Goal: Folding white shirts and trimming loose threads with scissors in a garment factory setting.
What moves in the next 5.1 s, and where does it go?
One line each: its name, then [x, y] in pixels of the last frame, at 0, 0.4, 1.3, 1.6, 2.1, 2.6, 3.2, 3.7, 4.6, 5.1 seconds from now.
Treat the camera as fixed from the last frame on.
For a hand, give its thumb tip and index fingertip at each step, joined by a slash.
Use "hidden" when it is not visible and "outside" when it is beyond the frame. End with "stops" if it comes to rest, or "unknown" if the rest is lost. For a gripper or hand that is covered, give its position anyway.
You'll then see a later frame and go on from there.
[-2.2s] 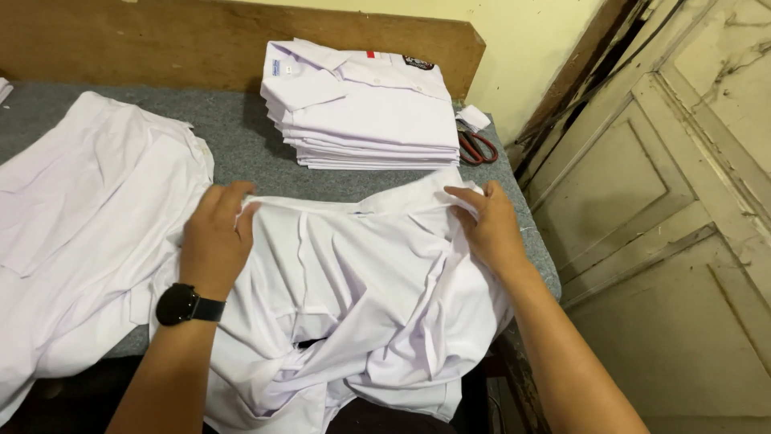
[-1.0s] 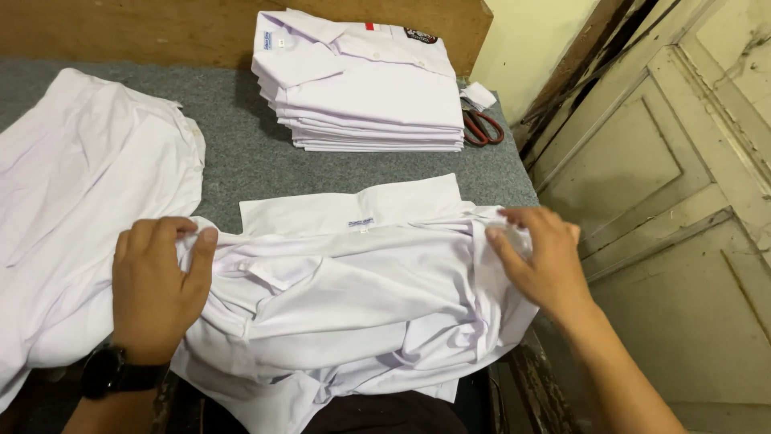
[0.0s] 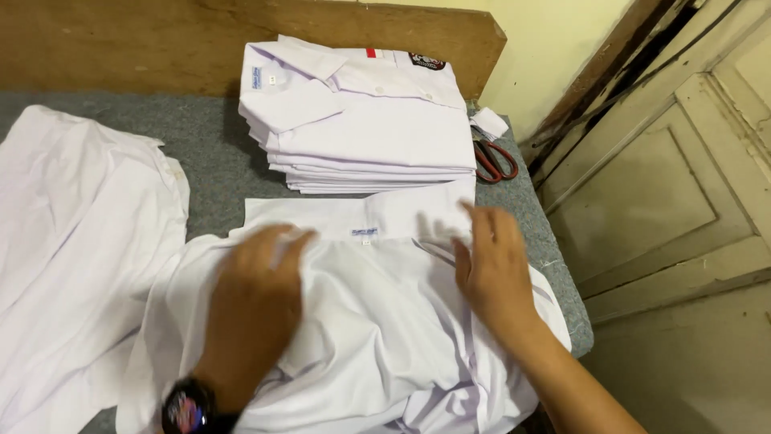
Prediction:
white collared shirt: [367, 319] [367, 306] [394, 285] [402, 295] [404, 290] [408, 291] [406, 289] [398, 289] [367, 275] [370, 268]
left hand: [285, 271]/[311, 234] [300, 361]/[339, 279] [429, 345]/[439, 239] [430, 347]/[438, 245] [429, 344]/[439, 245] [427, 345]/[438, 246] [425, 348]/[437, 247] [410, 326]/[347, 305] [426, 302]/[420, 270] [464, 302]/[476, 269]
right hand: [457, 237]/[464, 202] [452, 284]/[442, 265] [430, 304]/[440, 268] [437, 295]/[441, 285] [480, 264]/[476, 271] [547, 257]/[547, 238] [449, 274]/[448, 277] [507, 324]/[546, 327] [504, 255]/[530, 248] [488, 274]/[483, 256]

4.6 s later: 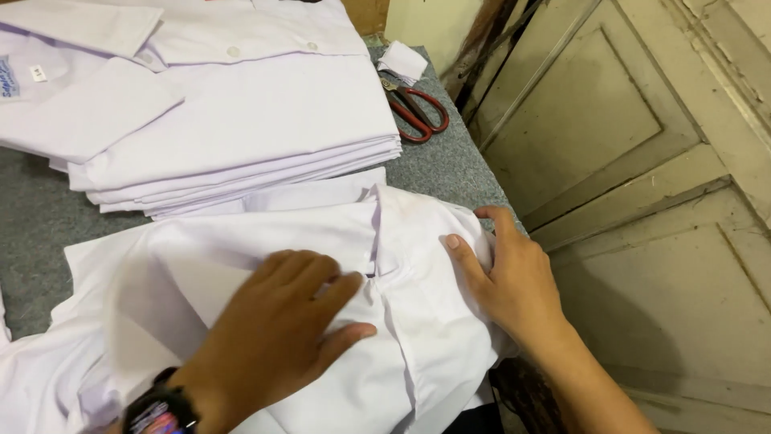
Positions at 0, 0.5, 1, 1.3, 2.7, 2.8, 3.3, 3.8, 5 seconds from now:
white collared shirt: [289, 319] [288, 317] [294, 313] [291, 307] [339, 296] [339, 296] [331, 307] [313, 304] [337, 304]
red-handled scissors: [410, 107] [410, 107] [410, 107] [410, 107] [410, 107] [410, 107] [410, 107] [405, 101] [476, 272]
left hand: [372, 330]/[356, 289] [417, 320]/[423, 276] [397, 332]/[380, 222] [399, 332]/[380, 221] [376, 246]/[383, 251] [373, 244]/[380, 249] [379, 241]/[379, 240] [379, 240]/[379, 240] [426, 225]/[413, 228]
right hand: [452, 239]/[478, 217] [438, 270]/[428, 250] [382, 273]/[397, 255] [394, 260]/[401, 265] unknown

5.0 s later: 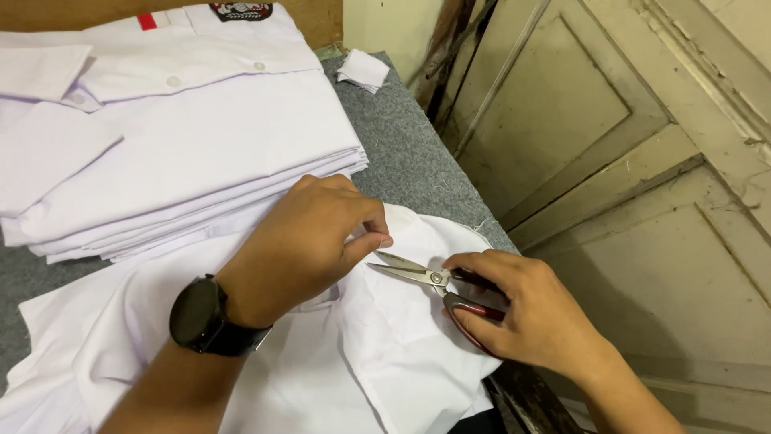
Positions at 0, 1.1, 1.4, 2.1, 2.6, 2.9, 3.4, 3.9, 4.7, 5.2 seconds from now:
red-handled scissors: [446, 283] [406, 275] [405, 276] [404, 276] [401, 277] [427, 263] [412, 148] [399, 162] stops
left hand: [389, 240]/[377, 244] [388, 234]/[364, 245] [389, 234]/[363, 245] [390, 233]/[364, 245] [390, 232]/[367, 245] [367, 196]/[358, 206] [357, 192]/[361, 199] [357, 191]/[360, 201] [352, 272]/[354, 268] [329, 240]/[334, 264]
right hand: [454, 309]/[444, 268] [412, 300]/[398, 257] [412, 301]/[398, 257] [407, 301]/[397, 258] [407, 302]/[397, 258] [437, 285]/[430, 243] [414, 173]/[423, 141] [353, 234]/[358, 219] [576, 187]/[604, 155] [502, 187]/[508, 166]

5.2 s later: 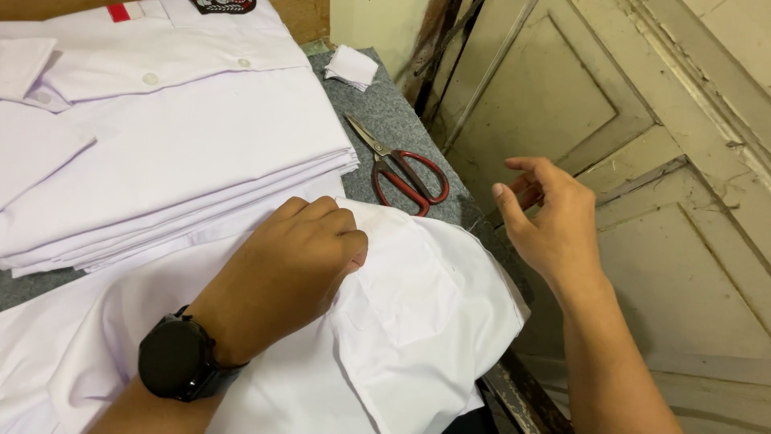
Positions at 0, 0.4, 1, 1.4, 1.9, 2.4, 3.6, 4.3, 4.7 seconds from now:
white collared shirt: [289, 344] [289, 347] [283, 351] [280, 343] [278, 346] stops
red-handled scissors: [398, 166] [390, 164] [419, 141] [468, 265] [433, 279] [413, 273] [405, 277] [427, 297] [431, 280]
left hand: [326, 247]/[331, 272] [346, 252]/[337, 272] [334, 269]/[331, 287] [308, 245]/[326, 283] [311, 243]/[329, 279] [322, 246]/[337, 274] [326, 244]/[338, 277] [339, 244]/[335, 261] [352, 245]/[346, 259]
right hand: [497, 191]/[503, 170] [416, 191]/[408, 169] [436, 173]/[435, 134] [493, 292]/[474, 239] [458, 306]/[437, 252] [438, 297]/[414, 248] [426, 304]/[401, 248] [454, 324]/[431, 264] [452, 307]/[440, 252]

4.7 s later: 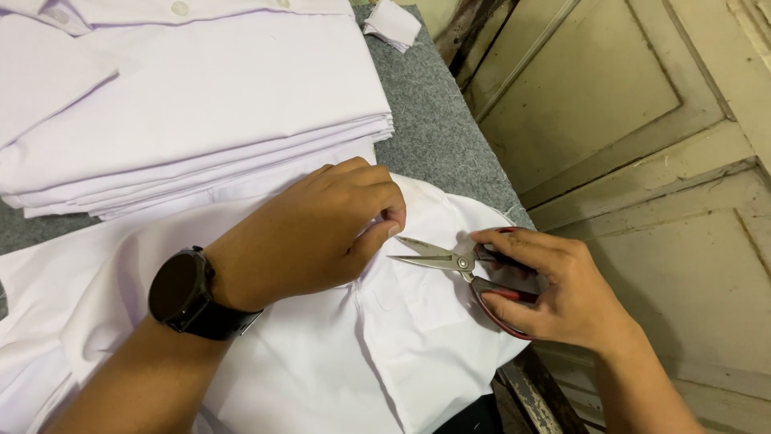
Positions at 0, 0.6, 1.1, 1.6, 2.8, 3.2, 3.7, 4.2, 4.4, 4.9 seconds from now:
white collared shirt: [301, 323] [301, 321] [302, 323] [299, 326] [315, 336] [303, 335] [316, 348] [307, 350] [318, 315] [318, 315]
red-handled scissors: [476, 268] [455, 262] [451, 261] [435, 280] [530, 335] [505, 335] [486, 342] [485, 320] [568, 281] outside
left hand: [387, 220]/[379, 235] [383, 216]/[374, 233] [374, 214]/[374, 234] [388, 206]/[377, 223] [384, 316]/[390, 287] [377, 300]/[382, 298] [365, 290]/[369, 281] [354, 286]/[356, 280] [420, 293]/[419, 297] [570, 223]/[635, 215]
right hand: [482, 295]/[476, 236] [464, 289]/[454, 229] [457, 288]/[450, 227] [449, 308]/[436, 242] [528, 367]/[507, 315] [504, 370]/[484, 318] [486, 376]/[462, 325] [471, 352]/[463, 300] [548, 293]/[562, 240] outside

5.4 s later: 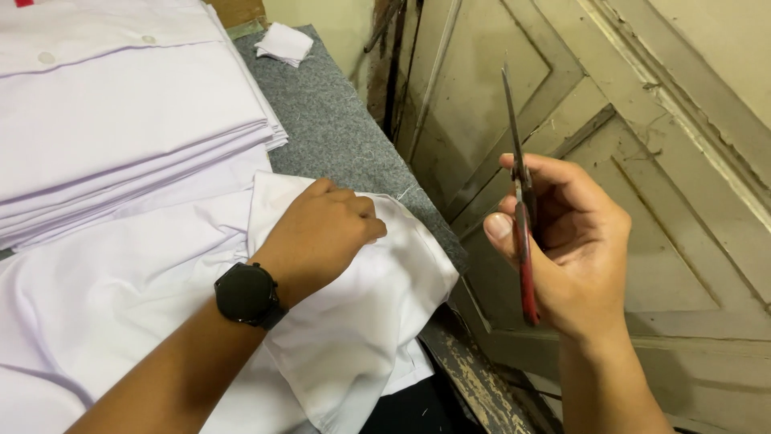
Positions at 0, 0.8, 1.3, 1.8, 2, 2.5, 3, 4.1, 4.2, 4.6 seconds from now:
white collared shirt: [211, 301] [211, 301] [211, 301] [166, 316] [166, 319] [171, 316] [192, 314] [152, 247] [155, 255] [144, 265]
red-handled scissors: [522, 199] [543, 197] [454, 219] [370, 198] [329, 182] [353, 169] [347, 185] [388, 218] [387, 225] [377, 225]
left hand: [354, 232]/[366, 245] [442, 221]/[442, 234] [336, 342]/[336, 274] [270, 338]/[253, 261] [266, 338]/[247, 261] [262, 337]/[248, 262] [284, 213]/[280, 189] [293, 220]/[283, 237] [292, 229]/[283, 245] [284, 235]/[276, 250]
right hand: [490, 218]/[510, 166] [514, 214]/[536, 163] [437, 238]/[448, 206] [349, 202]/[358, 173] [318, 193]/[323, 172] [327, 182]/[337, 163] [325, 207]/[331, 182] [405, 218]/[370, 191] [403, 222]/[370, 198] [401, 219]/[360, 202]

